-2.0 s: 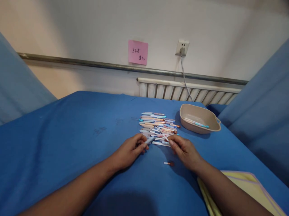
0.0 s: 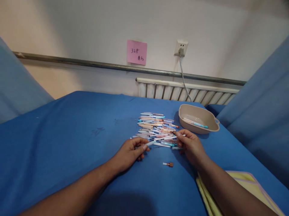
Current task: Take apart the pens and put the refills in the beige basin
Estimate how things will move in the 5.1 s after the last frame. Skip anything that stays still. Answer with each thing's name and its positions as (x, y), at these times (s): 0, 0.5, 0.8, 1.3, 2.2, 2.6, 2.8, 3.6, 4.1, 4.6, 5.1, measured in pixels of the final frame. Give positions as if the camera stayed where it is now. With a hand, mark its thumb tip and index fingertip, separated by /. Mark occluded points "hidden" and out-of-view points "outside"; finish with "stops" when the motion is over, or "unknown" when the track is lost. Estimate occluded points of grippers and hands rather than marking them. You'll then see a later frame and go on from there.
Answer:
pale blue lower pen barrel: (148, 145) (150, 146) (152, 150) (155, 159) (152, 168) (152, 161) (150, 153) (133, 133) (139, 140) (144, 148) (145, 151)
white pen refill: (166, 137) (168, 140) (162, 146) (161, 156) (162, 157) (163, 150) (157, 144) (137, 119) (146, 130) (151, 135) (153, 139)
turquoise upper pen barrel: (177, 148) (177, 148) (177, 148) (177, 148) (177, 148) (177, 148) (177, 148) (177, 148) (178, 147) (178, 149) (176, 141)
left hand: (150, 147)/(150, 145) (151, 148)/(151, 147) (153, 152)/(154, 153) (156, 156)/(156, 164) (159, 164)/(161, 165) (156, 160)/(159, 160) (152, 154)/(155, 152) (135, 133)/(138, 129) (142, 142)/(143, 139) (147, 146)/(149, 146) (150, 149)/(151, 147)
right hand: (177, 133)/(178, 138) (174, 134)/(176, 140) (168, 139)/(165, 142) (165, 152)/(154, 140) (166, 148)/(155, 141) (181, 135)/(163, 134) (171, 143)/(171, 144) (175, 141)/(176, 143) (183, 147)/(182, 147) (182, 152)/(180, 151) (178, 144)/(178, 145)

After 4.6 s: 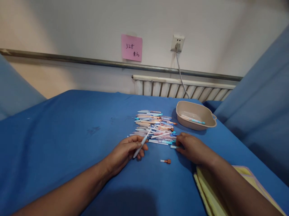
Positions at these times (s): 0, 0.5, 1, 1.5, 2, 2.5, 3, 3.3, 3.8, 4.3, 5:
pale blue lower pen barrel: (140, 147) (142, 149) (147, 151) (147, 154) (147, 159) (147, 160) (147, 162) (147, 161) (146, 161) (145, 159) (148, 160)
white pen refill: (148, 133) (150, 137) (158, 146) hidden hidden hidden hidden hidden hidden hidden hidden
turquoise upper pen barrel: (175, 147) (173, 139) (170, 141) (162, 147) (162, 153) (160, 155) (159, 158) (161, 157) (160, 158) (162, 156) (167, 155)
left hand: (144, 144)/(146, 144) (148, 147)/(148, 146) (151, 155)/(153, 153) (153, 156)/(156, 156) (155, 160)/(158, 159) (155, 160)/(158, 161) (156, 162)/(159, 164) (156, 161)/(159, 163) (156, 163)/(158, 162) (156, 160)/(156, 158) (154, 162)/(156, 166)
right hand: (179, 149)/(178, 148) (176, 141)/(176, 143) (170, 140)/(168, 142) (163, 149)/(161, 152) (161, 156)/(161, 158) (161, 156)/(162, 160) (159, 159)/(160, 159) (160, 161)/(160, 163) (158, 161)/(160, 161) (158, 162)/(158, 158) (157, 161)/(157, 159)

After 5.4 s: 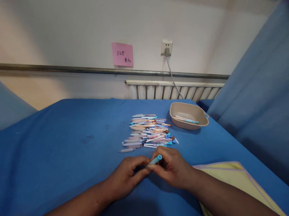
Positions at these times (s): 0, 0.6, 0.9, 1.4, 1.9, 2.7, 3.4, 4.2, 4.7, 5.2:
pale blue lower pen barrel: (147, 166) (140, 151) (138, 156) (137, 153) (137, 152) (138, 153) (137, 156) (139, 161) stops
turquoise upper pen barrel: (156, 160) (145, 141) (147, 154) (148, 152) (150, 150) (151, 150) (152, 153) stops
brown pen clicker with white stem: hidden (162, 164) (158, 159) (159, 152) (161, 149) (161, 148) (161, 151) (162, 148) stops
left hand: (152, 171)/(154, 173) (143, 154)/(146, 150) (143, 158)/(148, 155) (142, 156)/(146, 154) (140, 155)/(146, 150) (142, 155)/(148, 151) (143, 157)/(149, 153) (146, 161)/(149, 164) stops
right hand: (151, 168)/(153, 166) (165, 168)/(164, 163) (161, 163)/(161, 162) (163, 155)/(162, 155) (163, 153)/(161, 154) (164, 150)/(162, 150) (162, 155)/(160, 154) (164, 149)/(157, 146) (162, 148)/(162, 153) (161, 148)/(157, 150)

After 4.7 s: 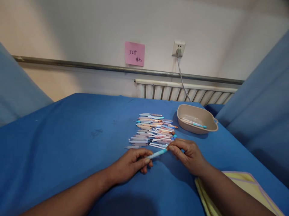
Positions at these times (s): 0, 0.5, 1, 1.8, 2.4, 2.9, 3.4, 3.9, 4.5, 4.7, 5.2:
pale blue lower pen barrel: (145, 160) (145, 159) (143, 169) (145, 167) (143, 170) (145, 165) (142, 171) (180, 108) (190, 114) (188, 118) hidden
turquoise upper pen barrel: (159, 153) (159, 152) (160, 155) (159, 155) (158, 155) (156, 157) (152, 149) (191, 93) (200, 114) (197, 119) (196, 121)
brown pen clicker with white stem: (169, 148) (169, 148) (168, 148) (168, 147) (166, 147) (164, 151) (157, 138) (198, 83) (207, 115) (203, 120) (202, 123)
left hand: (153, 161)/(155, 163) (153, 161)/(154, 161) (153, 166)/(155, 167) (155, 165)/(156, 166) (156, 166)/(157, 166) (155, 160)/(154, 169) (154, 154)/(155, 160) (192, 101)/(187, 103) (196, 116)/(195, 116) (194, 119)/(192, 117) (194, 121)/(194, 118)
right hand: (169, 147)/(169, 153) (169, 147)/(164, 150) (170, 148)/(162, 147) (173, 142)/(163, 144) (168, 145)/(166, 146) (166, 149)/(165, 151) (173, 136)/(164, 143) (176, 126)/(167, 139) (168, 133)/(164, 140) stops

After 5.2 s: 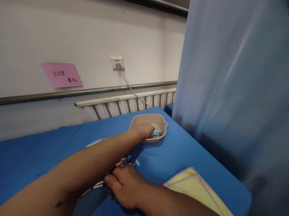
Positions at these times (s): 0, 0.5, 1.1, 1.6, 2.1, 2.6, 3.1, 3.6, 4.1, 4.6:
turquoise upper pen barrel: (155, 134) (154, 134) (154, 140) stops
white pen refill: hidden hidden (112, 189) (112, 189) (111, 190) (112, 198) (112, 199) (107, 206) outside (90, 215)
left hand: (153, 134)/(153, 131) (152, 133)/(151, 130) (62, 206)/(66, 204) outside outside outside outside outside outside outside
right hand: (106, 180)/(105, 188) (107, 181)/(107, 189) (123, 165)/(125, 170) (118, 195)/(116, 197) (118, 199)/(117, 195) (120, 198)/(122, 201) (123, 198)/(123, 204) (120, 204)/(118, 211) outside (124, 182)/(131, 184)

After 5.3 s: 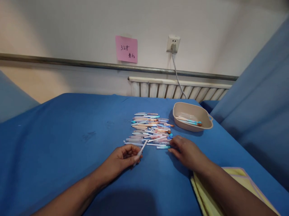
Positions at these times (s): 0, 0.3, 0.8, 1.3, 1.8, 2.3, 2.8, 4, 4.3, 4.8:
translucent gray lower pen barrel: (138, 156) (138, 156) (137, 157) (142, 163) (142, 166) (142, 167) (144, 166) (143, 163) stops
white pen refill: (144, 146) (144, 147) (146, 149) (151, 156) (151, 160) (151, 161) (151, 163) (156, 158) (160, 148) (159, 149)
turquoise and pale blue upper pen barrel: (163, 147) (163, 151) (162, 149) (166, 147) (163, 151) (163, 153) (161, 157) (171, 143) (175, 136) (175, 137)
left hand: (142, 158)/(141, 157) (143, 158)/(141, 157) (142, 158)/(143, 156) (146, 165)/(148, 163) (147, 167)/(149, 166) (146, 169)/(149, 167) (148, 169)/(151, 167) (149, 164)/(148, 164) stops
right hand: (172, 151)/(171, 149) (166, 152)/(165, 151) (165, 154)/(162, 147) (167, 148)/(166, 145) (164, 152)/(164, 150) (163, 155)/(164, 153) (162, 158)/(163, 157) (172, 142)/(170, 143) (176, 136)/(175, 136) (175, 136)/(175, 137)

